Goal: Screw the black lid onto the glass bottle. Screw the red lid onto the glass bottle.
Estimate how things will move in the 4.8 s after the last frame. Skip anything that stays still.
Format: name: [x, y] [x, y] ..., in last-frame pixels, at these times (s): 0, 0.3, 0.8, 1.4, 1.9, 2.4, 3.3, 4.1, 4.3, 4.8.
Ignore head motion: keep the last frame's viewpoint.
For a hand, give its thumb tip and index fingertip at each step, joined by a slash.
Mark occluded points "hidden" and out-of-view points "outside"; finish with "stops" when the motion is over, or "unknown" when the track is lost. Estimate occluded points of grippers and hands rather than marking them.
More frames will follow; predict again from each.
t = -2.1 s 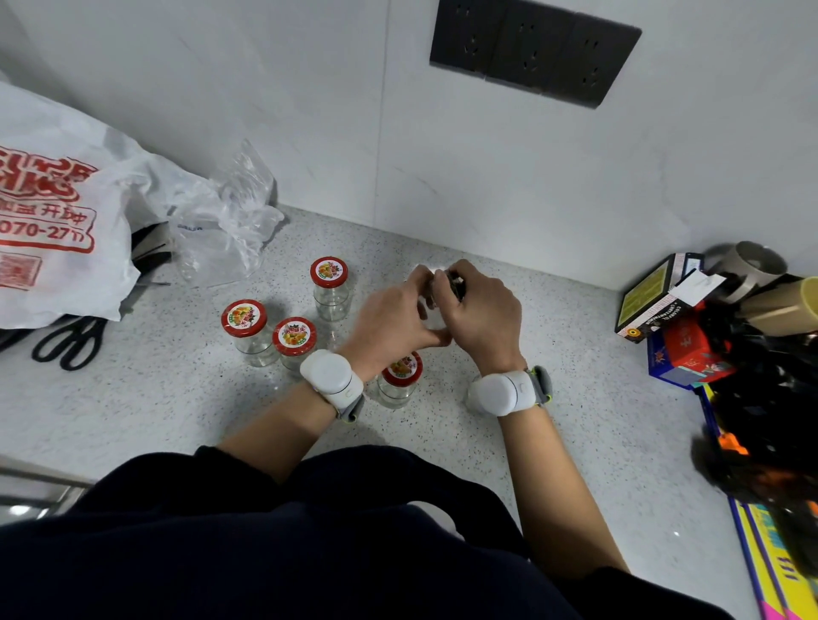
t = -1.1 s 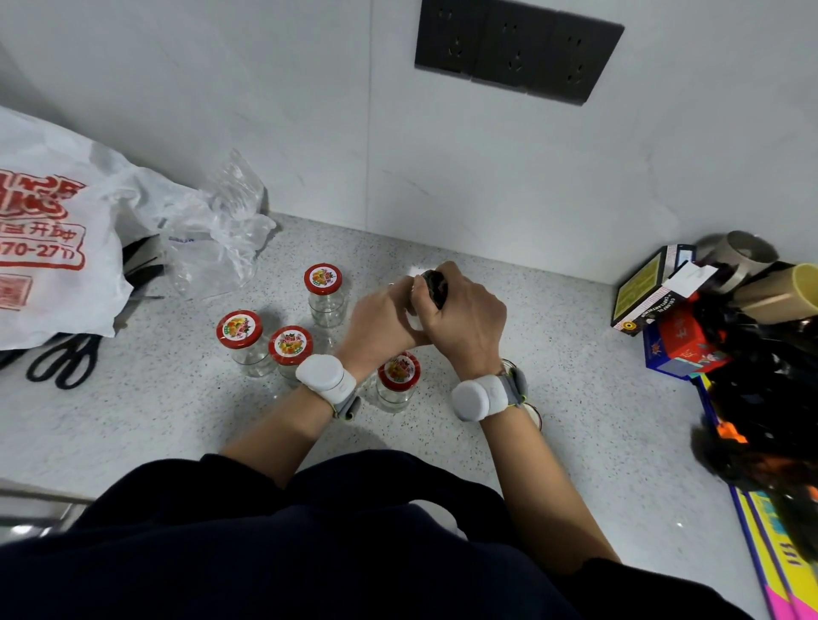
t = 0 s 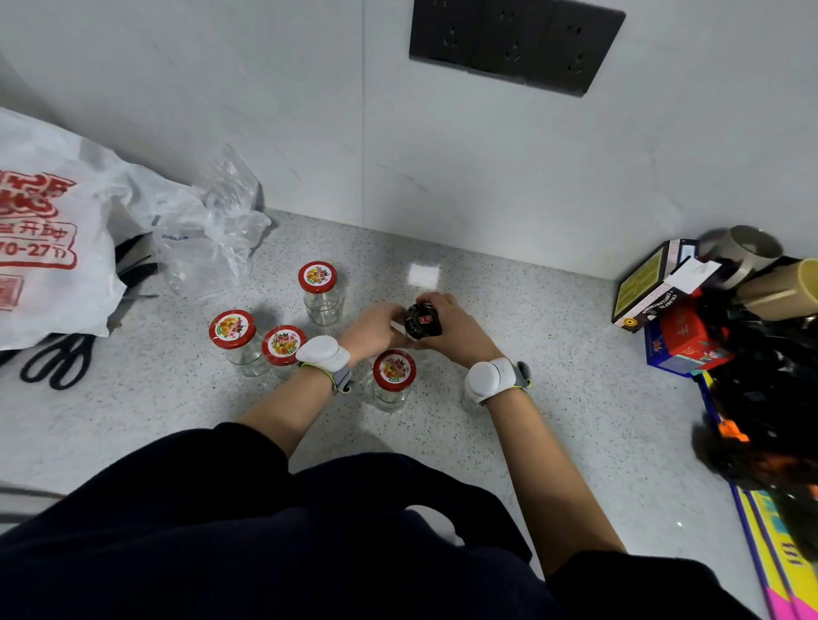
glass bottle for black lid: [414, 335] [414, 338] [427, 347] [427, 347] [427, 347] hidden hidden hidden hidden hidden
glass bottle for red lid: [470, 399] [470, 399] [470, 399] [496, 384] [498, 357] [463, 337] [458, 339] [452, 337] [452, 339] [454, 343]
red lid: [525, 418] [525, 418] [525, 418] [519, 407] [537, 319] [496, 309] [484, 320] [483, 321] stops
left hand: [421, 346]/[412, 325] [418, 349]/[411, 329] [444, 309]/[449, 284] [499, 422]/[490, 358] [502, 376]/[487, 343] [489, 339]/[482, 308] [486, 350]/[480, 310] [481, 349]/[476, 311] [481, 351]/[476, 312] [484, 354]/[479, 317]
right hand: [413, 345]/[419, 301] [416, 350]/[419, 303] [514, 340]/[522, 311] [504, 422]/[517, 396] [529, 317]/[528, 303] [491, 326]/[499, 296] [483, 336]/[478, 295] [478, 341]/[479, 282] [480, 340]/[477, 289] [479, 336]/[477, 306]

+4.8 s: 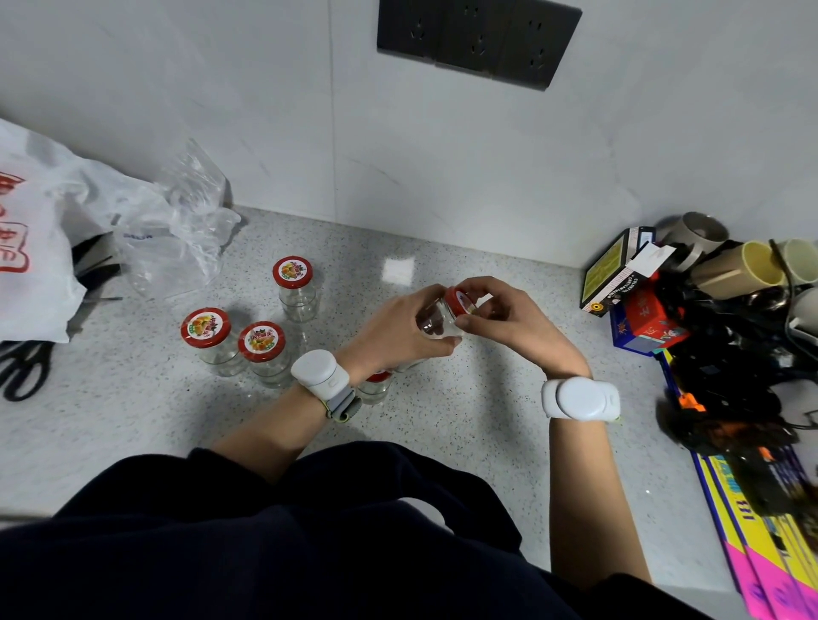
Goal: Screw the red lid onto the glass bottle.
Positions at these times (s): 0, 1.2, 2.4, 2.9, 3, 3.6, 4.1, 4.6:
glass bottle for red lid: [435, 322] [434, 323] [425, 309] [428, 311] [424, 307] [421, 311] [416, 300] [423, 310]
red lid: [460, 304] [460, 305] [438, 280] [440, 281] [441, 281] [443, 282] [433, 277] [442, 279]
left hand: [462, 339]/[455, 304] [462, 340]/[457, 310] [446, 325]/[425, 303] [443, 319]/[428, 287] [441, 317]/[426, 283] [448, 321]/[426, 295] [437, 307]/[422, 279] [444, 323]/[431, 294]
right hand: [456, 320]/[454, 293] [453, 319]/[455, 295] [437, 276]/[438, 269] [442, 264]/[450, 300] [436, 266]/[443, 293] [434, 266]/[440, 283] [424, 284]/[432, 255] [428, 267]/[442, 283]

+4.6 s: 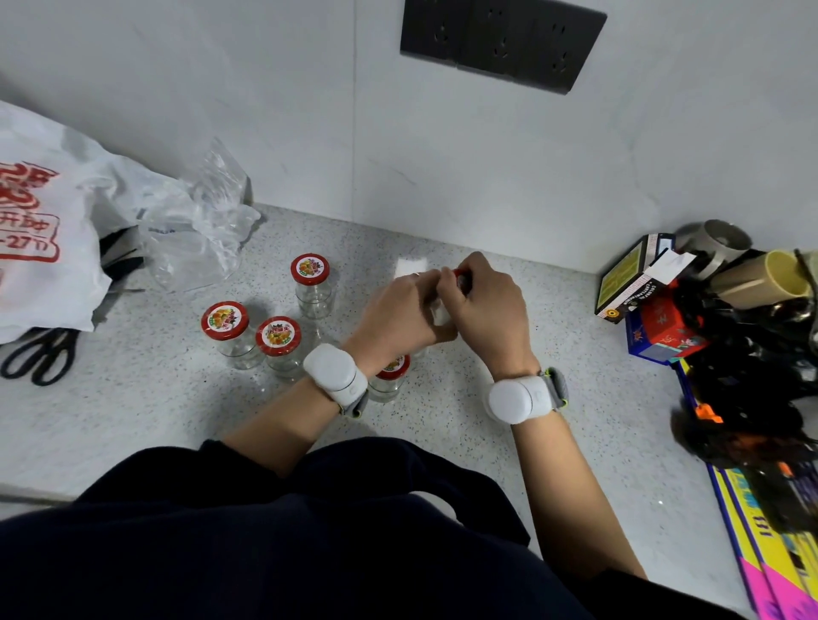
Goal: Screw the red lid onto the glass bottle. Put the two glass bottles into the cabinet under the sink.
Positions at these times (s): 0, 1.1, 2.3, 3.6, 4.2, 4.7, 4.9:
glass bottle for red lid: [438, 311] [433, 303] [335, 301] [468, 446] outside hidden hidden
red lid: [460, 279] [462, 277] [351, 267] [502, 398] outside hidden hidden
red-lidded glass bottle: [389, 378] [389, 378] [388, 371] [545, 521] outside hidden hidden
left hand: [459, 323]/[446, 294] [458, 308]/[436, 275] [374, 301]/[352, 282] [519, 404]/[502, 436] outside unknown
right hand: [445, 267]/[458, 284] [450, 262]/[459, 282] [377, 394]/[396, 340] [567, 464]/[553, 463] outside unknown

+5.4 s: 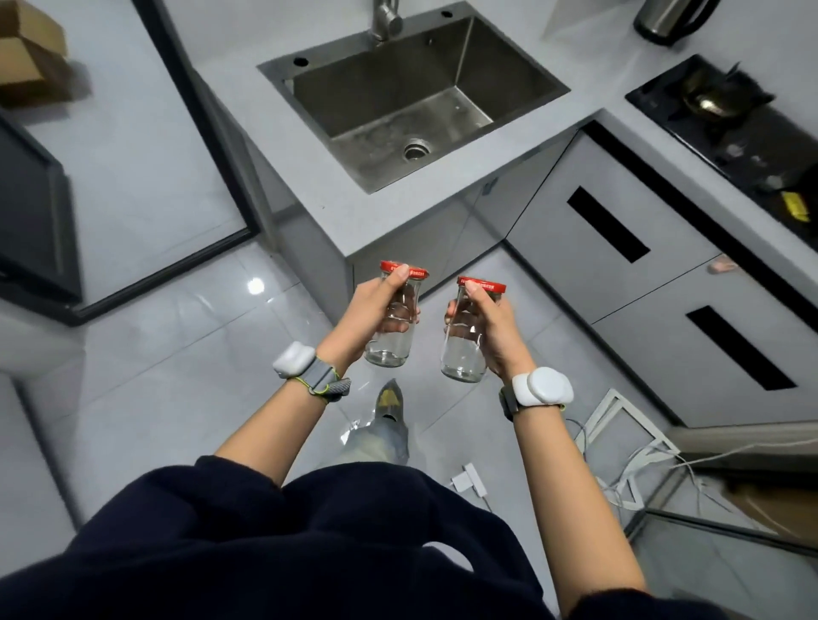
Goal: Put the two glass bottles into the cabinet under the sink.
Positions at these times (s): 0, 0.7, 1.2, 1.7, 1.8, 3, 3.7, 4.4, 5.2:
glass bottle for red lid: [394, 321] [469, 171] [494, 130] [508, 129] [510, 132] [500, 131] stops
red lid: [404, 270] [480, 117] [494, 87] [512, 101] stops
red-lidded glass bottle: [470, 331] [527, 177] [549, 101] [541, 100] [540, 102] [533, 107] stops
grey cabinet door: [527, 185] [527, 185] [527, 185] [527, 185] [527, 185] [527, 185] [543, 176] [608, 179] [648, 167]
left hand: [410, 265]/[417, 295] [486, 111]/[490, 135] [506, 105]/[498, 95] [531, 113]/[505, 105] [532, 115]/[506, 106] [524, 168]/[527, 160] [530, 186]/[522, 184] [639, 218]/[622, 210] [673, 202]/[637, 190]
right hand: [463, 283]/[460, 298] [526, 128]/[523, 140] [545, 73]/[550, 70] [544, 103]/[538, 81] [543, 105]/[537, 83] [526, 172]/[520, 172] [543, 188]/[531, 175] [638, 243]/[626, 255] [659, 230]/[652, 230]

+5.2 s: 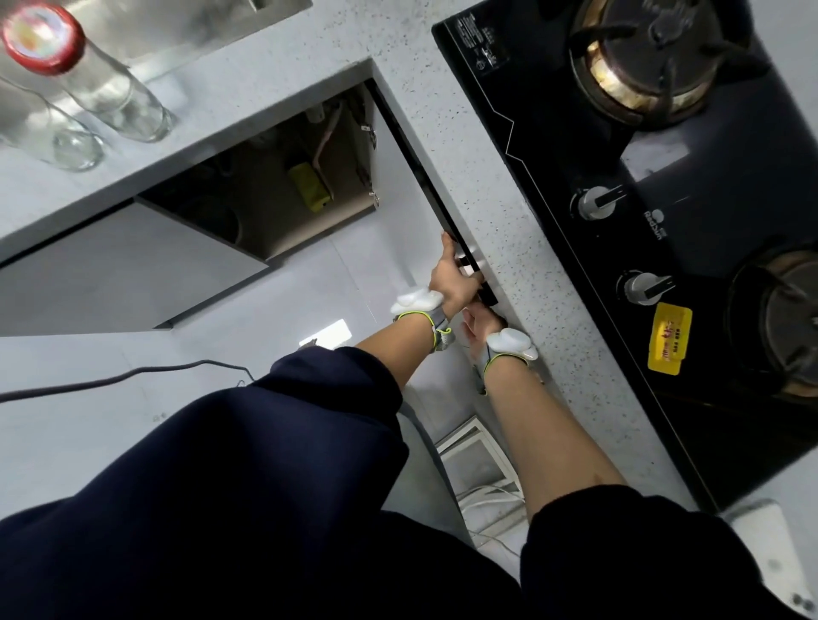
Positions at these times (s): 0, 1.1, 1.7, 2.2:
glass bottle for red lid: [45, 128] [45, 128] [41, 133] [177, 242]
red lid: outside outside outside [99, 181]
red-lidded glass bottle: [96, 79] [88, 71] [108, 69] [284, 208]
grey cabinet door: [422, 211] [147, 145] stops
left hand: [482, 272]/[442, 231] [25, 148]/outside [25, 116]/outside [136, 192]/[165, 209]
right hand: [466, 304]/[459, 299] [37, 102]/outside [51, 78]/[87, 27] [231, 150]/[251, 180]

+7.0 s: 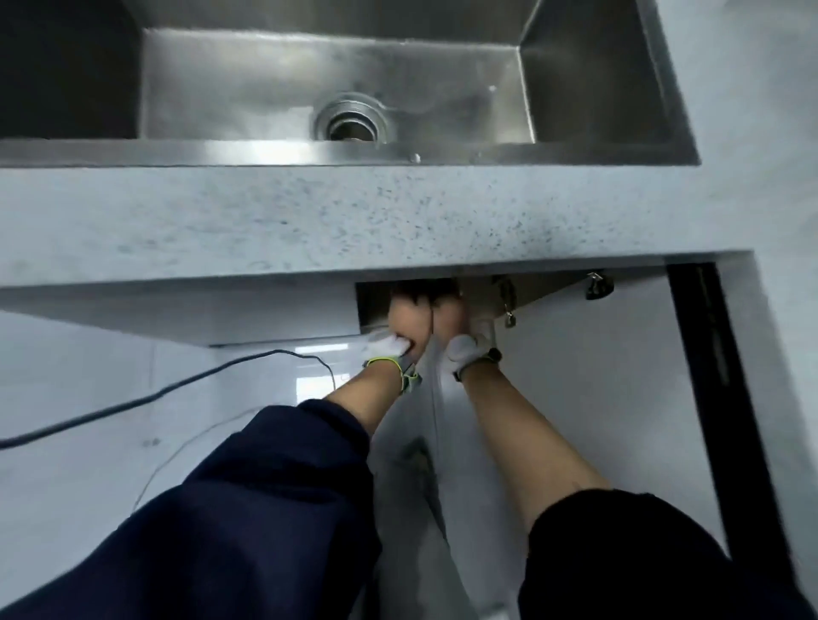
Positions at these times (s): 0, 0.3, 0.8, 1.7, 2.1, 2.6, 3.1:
left hand: [419, 295]/[414, 295] [286, 334]/[295, 338] unknown
right hand: [452, 291]/[453, 284] [294, 353]/[293, 358] unknown

